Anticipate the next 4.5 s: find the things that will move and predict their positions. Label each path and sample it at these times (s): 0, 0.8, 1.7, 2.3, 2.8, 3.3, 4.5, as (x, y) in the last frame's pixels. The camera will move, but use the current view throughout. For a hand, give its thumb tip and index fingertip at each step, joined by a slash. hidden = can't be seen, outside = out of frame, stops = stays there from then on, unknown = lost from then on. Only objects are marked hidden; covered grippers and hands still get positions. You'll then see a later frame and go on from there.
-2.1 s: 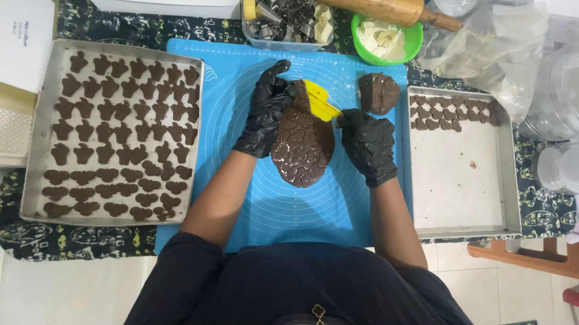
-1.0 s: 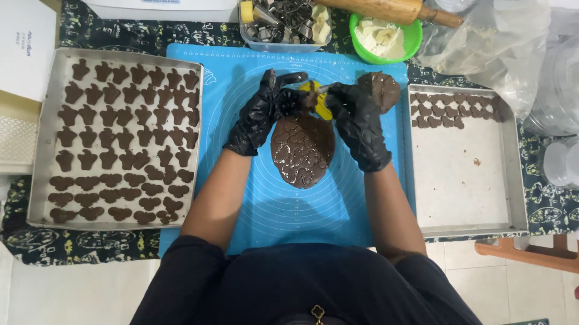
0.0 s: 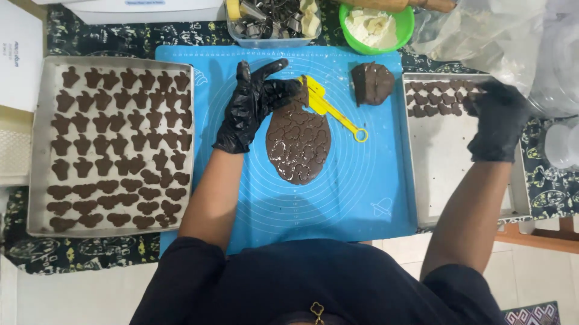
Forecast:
yellow plastic spatula: (326, 107) (326, 107) (326, 107) (319, 103) (308, 82) (302, 68) (307, 70)
chocolate dough cutout: (299, 94) (298, 93) (298, 93) (298, 93) (285, 70) (279, 73) (289, 65)
left hand: (243, 65)/(283, 61) (234, 64)/(269, 60) (229, 63)/(266, 56) (226, 61)/(264, 50) (254, 65)/(273, 55) (254, 62)/(275, 56) (241, 64)/(275, 46)
right hand: (471, 96)/(478, 84) (480, 108)/(496, 83) (519, 102)/(519, 91) (348, 125)/(342, 106) (328, 109)/(336, 89) (325, 104)/(326, 89) (303, 70)/(295, 73)

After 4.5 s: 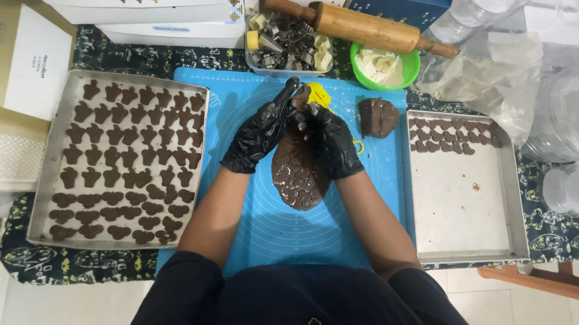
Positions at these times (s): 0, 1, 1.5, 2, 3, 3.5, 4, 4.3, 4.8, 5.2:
chocolate dough cutout: (299, 99) hidden hidden hidden hidden (481, 153) stops
chocolate dough scrap: (305, 91) (291, 87) (279, 87) (270, 88) (271, 87) (271, 88) (271, 89) (270, 89) (273, 91) (284, 100)
thin metal pick tool: hidden hidden hidden hidden hidden (560, 165) (561, 166) (562, 166) (564, 166) (491, 165)
left hand: (255, 97)/(288, 82) (250, 93)/(274, 73) (246, 95)/(268, 79) (238, 98)/(260, 82) (239, 101)/(261, 84) (240, 95)/(263, 79) (239, 95)/(263, 79) (239, 96)/(261, 80) (241, 98)/(262, 81) (267, 104)/(273, 83)
right hand: (313, 106)/(305, 108) (328, 120)/(328, 111) (516, 159)/(510, 159) (481, 161)/(486, 148) (478, 153)/(480, 163) (493, 154)/(499, 159) (476, 152)/(480, 144) (477, 147)/(480, 151) (527, 145)/(537, 151) (431, 175)/(436, 167)

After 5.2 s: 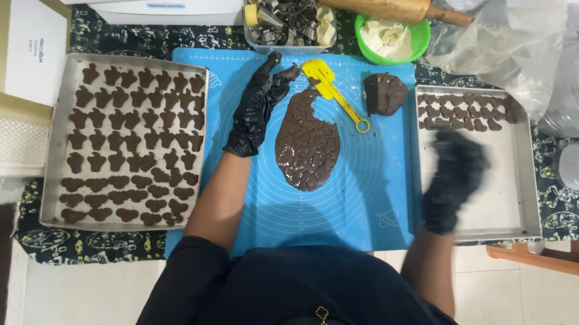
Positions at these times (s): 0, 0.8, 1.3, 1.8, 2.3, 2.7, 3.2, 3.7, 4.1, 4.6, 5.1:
yellow plastic spatula: (332, 93) (332, 93) (332, 93) (332, 93) (331, 93) (351, 95) (343, 109) (336, 109) (334, 109) stops
thin metal pick tool: (508, 136) (356, 137) (351, 138) (345, 134) hidden hidden hidden hidden hidden hidden hidden
left hand: (272, 77)/(278, 55) (291, 82)/(275, 67) (288, 102)/(278, 80) (288, 102)/(275, 79) (275, 102)/(257, 75) (275, 102)/(259, 76) (288, 108)/(274, 84) (287, 109)/(279, 87) (286, 110)/(281, 92) (286, 108)/(269, 87) (280, 105)/(261, 76)
right hand: (444, 145)/(449, 136) (366, 149)/(368, 133) (357, 144)/(358, 135) (351, 145)/(351, 134) (347, 110)/(347, 89) (361, 120)/(364, 107) (352, 126)/(351, 122) (343, 125)/(348, 119) (348, 118)/(351, 114) (338, 107)/(346, 103) (350, 119)/(343, 111)

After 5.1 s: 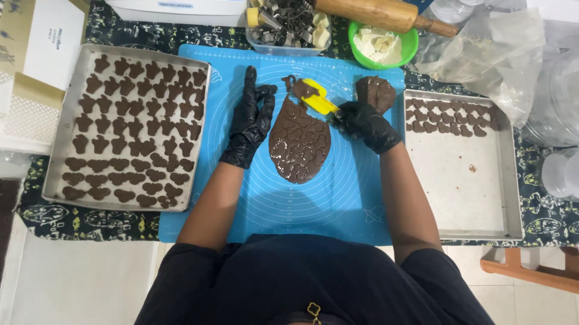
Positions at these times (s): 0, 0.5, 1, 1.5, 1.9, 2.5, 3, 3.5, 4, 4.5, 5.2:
yellow plastic spatula: (326, 106) (322, 108) (324, 109) (325, 114) (332, 103) (351, 97) stops
chocolate dough cutout: (302, 90) (292, 90) (294, 93) (296, 100) (293, 101) (320, 101) (315, 115) hidden hidden hidden hidden
left hand: (275, 99)/(259, 72) (279, 99)/(277, 86) (270, 99)/(280, 93) (288, 99)/(279, 88) (281, 96)/(279, 85) (282, 132)/(299, 95) (302, 110)/(294, 85) (284, 101)/(281, 81) (267, 103)/(253, 77) stops
right hand: (342, 118)/(336, 111) (331, 123)/(335, 110) (331, 128)/(337, 111) (333, 127)/(332, 125) (345, 112)/(343, 113) (350, 114)/(340, 91) (346, 132)/(334, 99) (337, 130)/(345, 99) (492, 122)/(496, 115) (498, 143)/(499, 129) (493, 145)/(503, 138)

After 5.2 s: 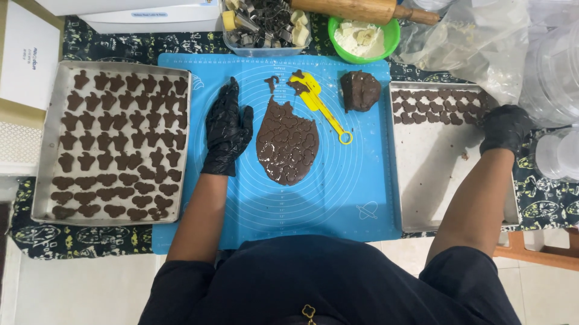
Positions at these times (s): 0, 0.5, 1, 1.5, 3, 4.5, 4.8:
yellow plastic spatula: (319, 106) (319, 106) (319, 106) (319, 106) (319, 106) (278, 118) (308, 106)
left hand: (248, 107)/(235, 84) (249, 107)/(235, 82) (249, 107)/(235, 82) (250, 106)/(237, 82) (252, 102)/(236, 78) (292, 124)/(290, 83) (266, 114)/(259, 74)
right hand: (487, 130)/(497, 121) (478, 110)/(494, 113) (487, 104)/(506, 117) (505, 110)/(493, 106) (337, 119)/(341, 105) (317, 119)/(304, 105) (334, 108)/(332, 102)

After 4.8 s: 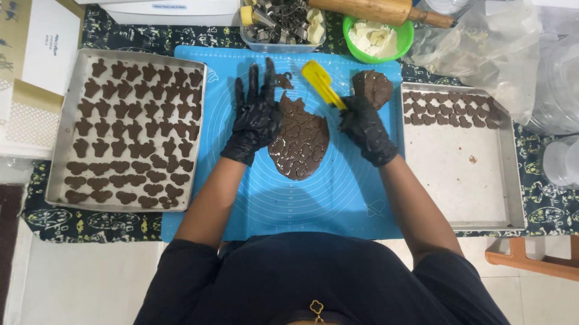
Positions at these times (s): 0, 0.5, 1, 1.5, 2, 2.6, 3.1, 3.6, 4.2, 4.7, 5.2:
yellow plastic spatula: (329, 93) (333, 105) (310, 93) (317, 100) (315, 104) (317, 101) (319, 103) (318, 102) (307, 93) stops
chocolate dough cutout: hidden (291, 104) (291, 104) (291, 104) (291, 104) (291, 104) (291, 104) (290, 103) (278, 87) (278, 82) (275, 89)
left hand: (278, 107)/(274, 67) (280, 99)/(267, 84) (278, 102)/(264, 90) (271, 98)/(258, 81) (269, 106)/(257, 80) (274, 103)/(266, 84) (251, 99)/(253, 83) (234, 96)/(240, 80) (268, 99)/(257, 84) (259, 96)/(263, 89) (255, 88)/(263, 85)
right hand: (344, 105)/(342, 100) (341, 119)/(342, 104) (320, 106)/(326, 96) (328, 110)/(334, 98) (326, 105)/(338, 98) (332, 109)/(326, 91) (337, 109)/(333, 92) (336, 107)/(330, 96) (323, 107)/(324, 93) (317, 107)/(325, 94) (319, 103)/(326, 78)

